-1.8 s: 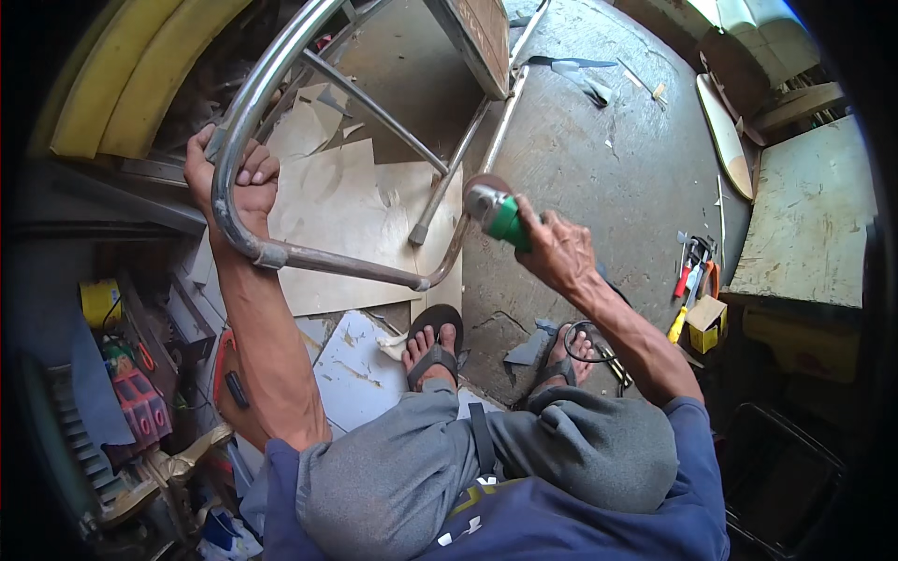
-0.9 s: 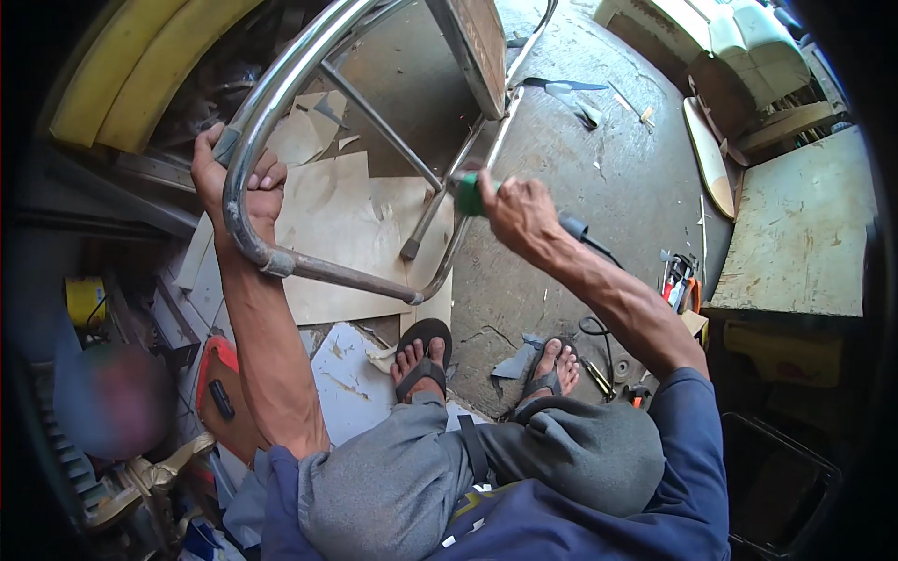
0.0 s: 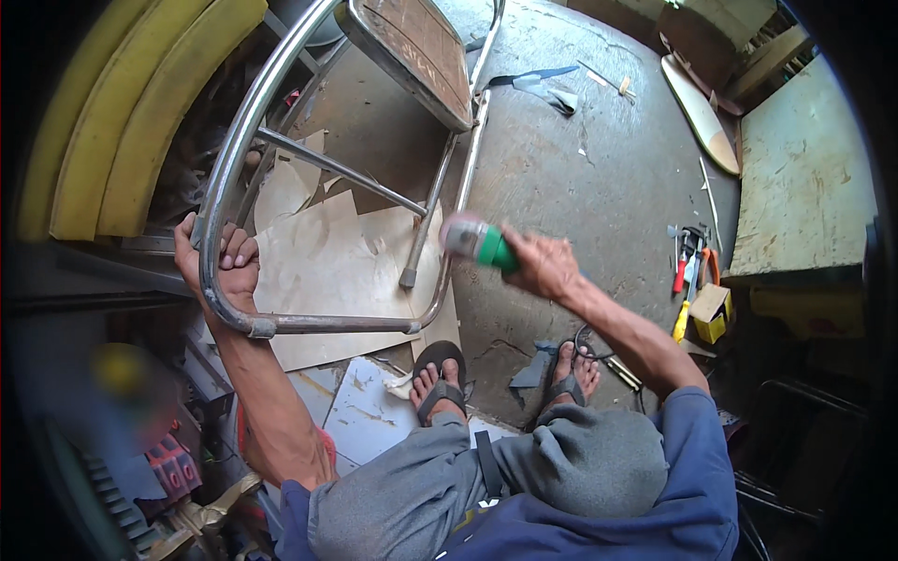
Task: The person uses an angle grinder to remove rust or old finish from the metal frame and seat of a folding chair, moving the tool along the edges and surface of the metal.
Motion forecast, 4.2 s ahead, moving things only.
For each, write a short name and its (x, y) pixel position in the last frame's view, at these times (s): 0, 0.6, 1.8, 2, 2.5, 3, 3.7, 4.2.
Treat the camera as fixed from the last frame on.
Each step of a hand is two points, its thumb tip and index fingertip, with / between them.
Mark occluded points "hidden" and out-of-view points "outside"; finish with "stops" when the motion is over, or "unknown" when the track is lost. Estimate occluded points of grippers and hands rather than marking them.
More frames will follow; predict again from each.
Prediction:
metal folding chair with rusty seat: (400, 98) (404, 92) (370, 121) (408, 137) (436, 136) (438, 133) (445, 89) (416, 72)
green angle grinder: (491, 247) (500, 224) (474, 274) (475, 226) (467, 218) (458, 210) (474, 192) (486, 181)
left hand: (190, 210)/(209, 227) (193, 207)/(213, 216) (294, 263)/(338, 292) (371, 299)/(391, 316) (543, 353)/(517, 331) (569, 360)/(536, 334) (529, 342)/(495, 340) (350, 304)/(365, 322)
right hand: (512, 274)/(502, 223) (508, 260)/(515, 212) (502, 290)/(483, 247) (493, 253)/(491, 208) (495, 239)/(497, 210) (473, 239)/(466, 202) (499, 194)/(500, 167) (483, 208)/(510, 190)

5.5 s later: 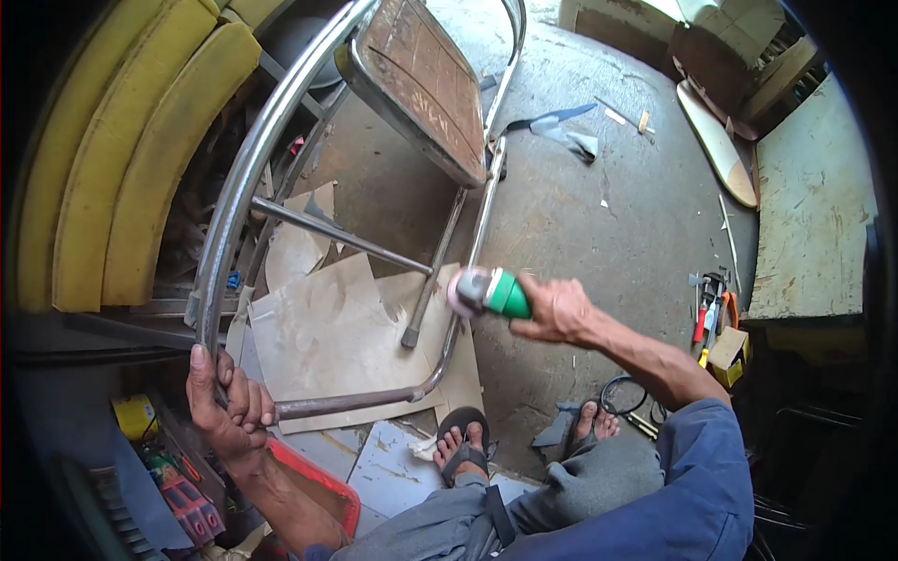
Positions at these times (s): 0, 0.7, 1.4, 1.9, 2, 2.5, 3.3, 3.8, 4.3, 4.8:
metal folding chair with rusty seat: (400, 133) (400, 136) (383, 155) (384, 183) (383, 185) (387, 192) (410, 199) stops
green angle grinder: (502, 295) (520, 225) (501, 303) (534, 302) (529, 338) (531, 358) (545, 242) (535, 304) (520, 374) (533, 393)
left hand: (182, 350)/(220, 378) (173, 330)/(204, 352) (196, 336)/(222, 356) (240, 354)/(261, 370) (245, 357)/(267, 372) (261, 356)/(283, 371) (284, 342)/(305, 358) (282, 344)/(303, 360) (282, 346)/(303, 360) (289, 350)/(310, 364)
right hand: (520, 315)/(528, 278) (517, 258)/(538, 241) (512, 335)/(524, 303) (545, 334)/(555, 298) (543, 357)/(552, 319) (541, 377)/(548, 334) (542, 273)/(563, 251) (528, 325)/(550, 301) (522, 391)/(544, 356) (538, 418)/(554, 382)

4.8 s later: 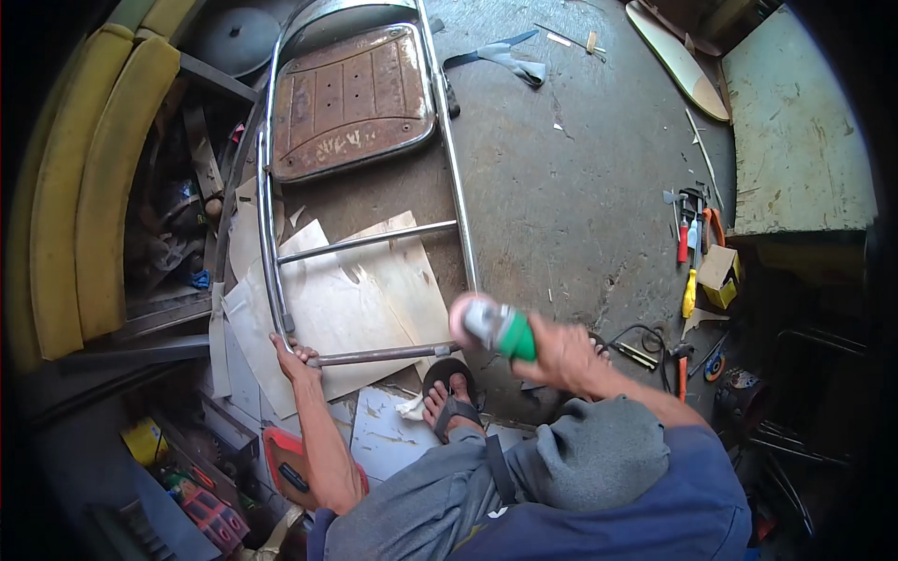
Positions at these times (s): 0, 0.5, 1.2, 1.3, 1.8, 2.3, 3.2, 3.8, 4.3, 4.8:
green angle grinder: (511, 334) (511, 311) (490, 294) (484, 293) (470, 274) (482, 320) (532, 323) (522, 276) (523, 278) (534, 317)
left hand: (267, 334)/(290, 343) (277, 329)/(299, 337) (279, 326)/(303, 333) (280, 326)/(304, 332) (283, 321)/(306, 328) (282, 324)/(306, 331) (283, 328)/(305, 333) (311, 336)/(309, 349) (436, 349)/(430, 347) (420, 355)/(411, 361)
right hand: (520, 360)/(532, 320) (539, 321)/(533, 278) (522, 293)/(503, 257) (519, 291)/(499, 254) (501, 283)/(481, 252) (513, 325)/(501, 285) (552, 354)/(550, 305) (545, 303)/(539, 259) (547, 303)/(541, 259) (553, 343)/(554, 283)

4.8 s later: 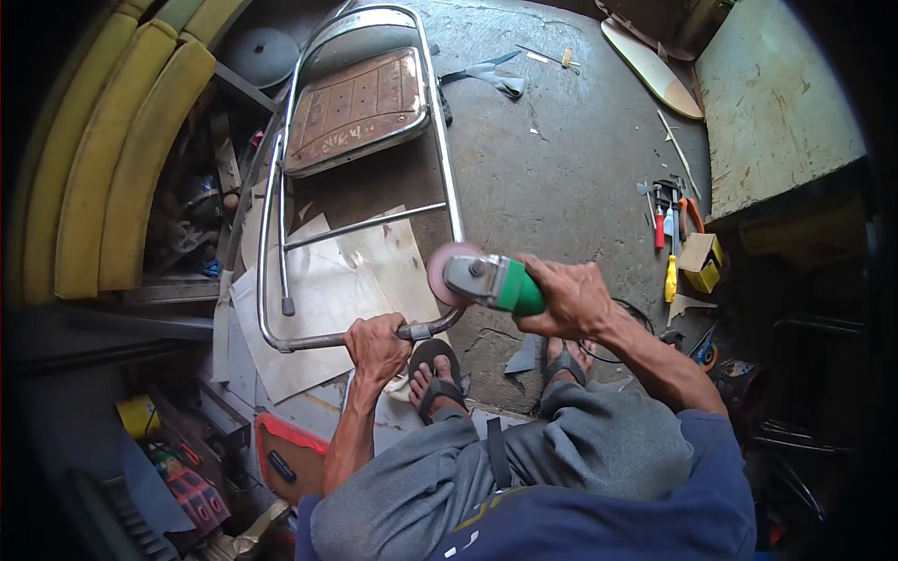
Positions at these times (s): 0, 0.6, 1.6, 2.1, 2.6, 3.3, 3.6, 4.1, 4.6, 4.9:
metal folding chair with rusty seat: (358, 150) (361, 142) (357, 149) (346, 146) (336, 157) (346, 128) (330, 101) (309, 153) (314, 143) (320, 134)
green angle grinder: (508, 285) (504, 264) (475, 234) (455, 252) (445, 186) (465, 187) (435, 154) (411, 253) (478, 203) (503, 273)
left hand: (407, 330)/(398, 336) (384, 342)/(358, 355) (339, 364)/(311, 375) (320, 365)/(292, 375) (324, 371)/(298, 379) (303, 358)/(278, 371) (327, 368)/(313, 390) (324, 369)/(319, 372) (350, 341)/(336, 351) (368, 321)/(350, 334)
right hand: (527, 309)/(525, 254) (510, 296)/(514, 239) (490, 270)/(492, 220) (487, 280)/(486, 233) (476, 227)/(479, 185) (476, 220)/(480, 173) (459, 195)/(456, 133) (454, 291)/(427, 201) (524, 294)/(513, 182) (546, 338)/(536, 220)

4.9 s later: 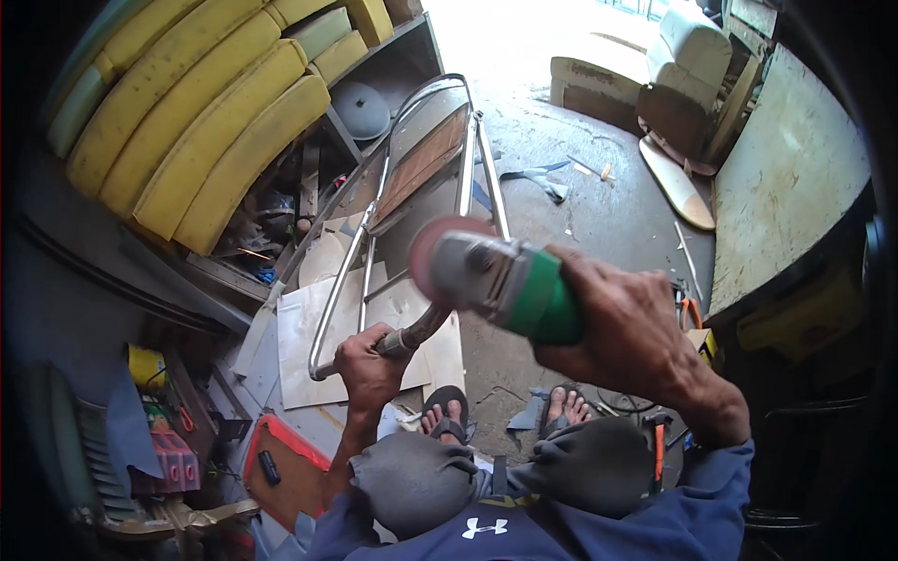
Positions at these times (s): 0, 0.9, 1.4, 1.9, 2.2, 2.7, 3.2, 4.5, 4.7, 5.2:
metal folding chair with rusty seat: (417, 194) (440, 188) (461, 183) (470, 170) (471, 168) (469, 181) (491, 176) (410, 181) (368, 208) (362, 208)
green angle grinder: (525, 290) (605, 315) (626, 318) (628, 298) (639, 288) (660, 274) (668, 364) (635, 339) (624, 332) (575, 307)
left hand: (415, 336)/(396, 344) (517, 301)/(494, 299) (549, 298)/(523, 289) (547, 270)/(525, 259) (546, 261)/(525, 249) (571, 290)/(554, 278) (565, 284)/(545, 281) (352, 390)/(340, 406) (291, 392)/(286, 406) (297, 386)/(299, 401)
right hand: (545, 339)/(547, 261) (599, 352)/(642, 292) (616, 348)/(664, 302) (609, 327)/(661, 287) (618, 315)/(668, 279) (651, 315)/(688, 271) (653, 379)/(671, 369) (626, 352)/(634, 344) (615, 349)/(625, 339) (573, 327)/(582, 313)

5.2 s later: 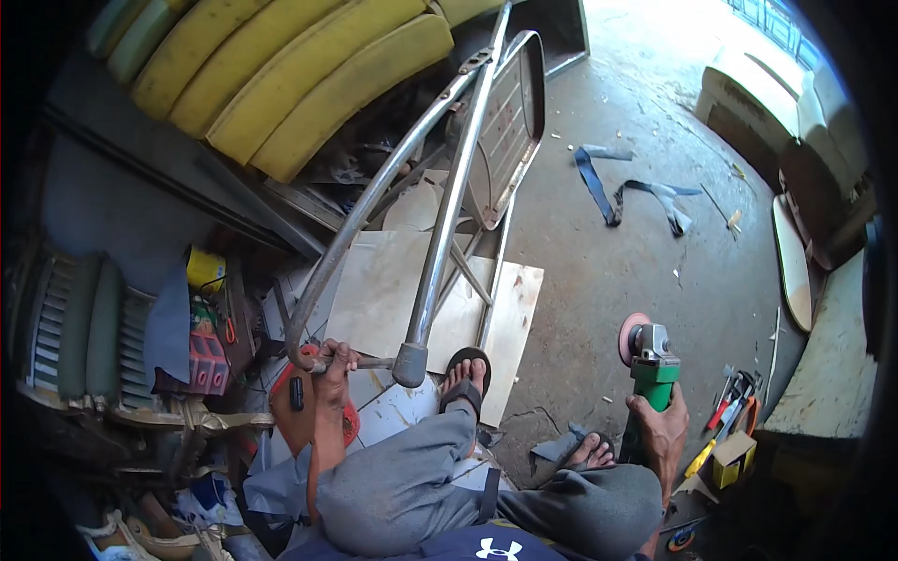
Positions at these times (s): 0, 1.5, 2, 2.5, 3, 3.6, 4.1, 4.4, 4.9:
metal folding chair with rusty seat: (470, 175) (579, 175) (691, 255) (689, 255) (693, 253) (696, 252) (699, 251) stops
green angle grinder: (652, 376) (705, 432) (785, 354) (795, 323) (799, 327) (807, 296) (811, 290) (810, 290) (816, 302)
left hand: (344, 343)/(342, 357) (609, 139)/(573, 141) (699, 270)/(685, 243) (701, 282)/(690, 248) (700, 280)/(687, 253) stops
right hand: (640, 398)/(657, 383) (707, 436)/(696, 424) (786, 364)/(775, 346) (785, 344)/(784, 331) (788, 345)/(790, 331) (807, 306)/(797, 310) (813, 289)/(803, 293) (813, 296)/(800, 297) (810, 315)/(805, 299)

